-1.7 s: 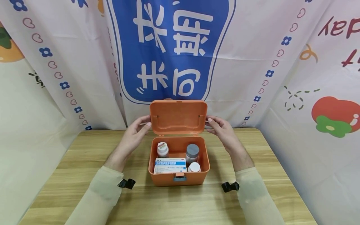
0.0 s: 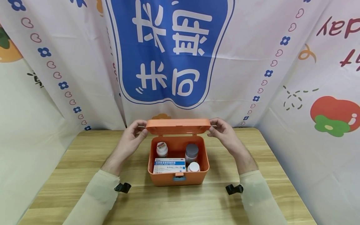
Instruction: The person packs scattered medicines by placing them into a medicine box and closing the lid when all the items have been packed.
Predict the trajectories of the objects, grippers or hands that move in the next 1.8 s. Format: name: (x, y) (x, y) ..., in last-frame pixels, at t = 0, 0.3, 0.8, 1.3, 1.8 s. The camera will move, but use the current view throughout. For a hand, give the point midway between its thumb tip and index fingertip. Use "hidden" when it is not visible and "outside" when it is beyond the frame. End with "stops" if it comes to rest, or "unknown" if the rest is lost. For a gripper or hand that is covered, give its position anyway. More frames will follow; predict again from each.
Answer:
orange medicine box lid: (178, 126) (178, 129) (179, 136) (179, 142) (179, 148)
left hand: (144, 126) (145, 129) (146, 135) (146, 141) (147, 146)
right hand: (202, 126) (201, 129) (200, 134) (200, 138) (199, 142)

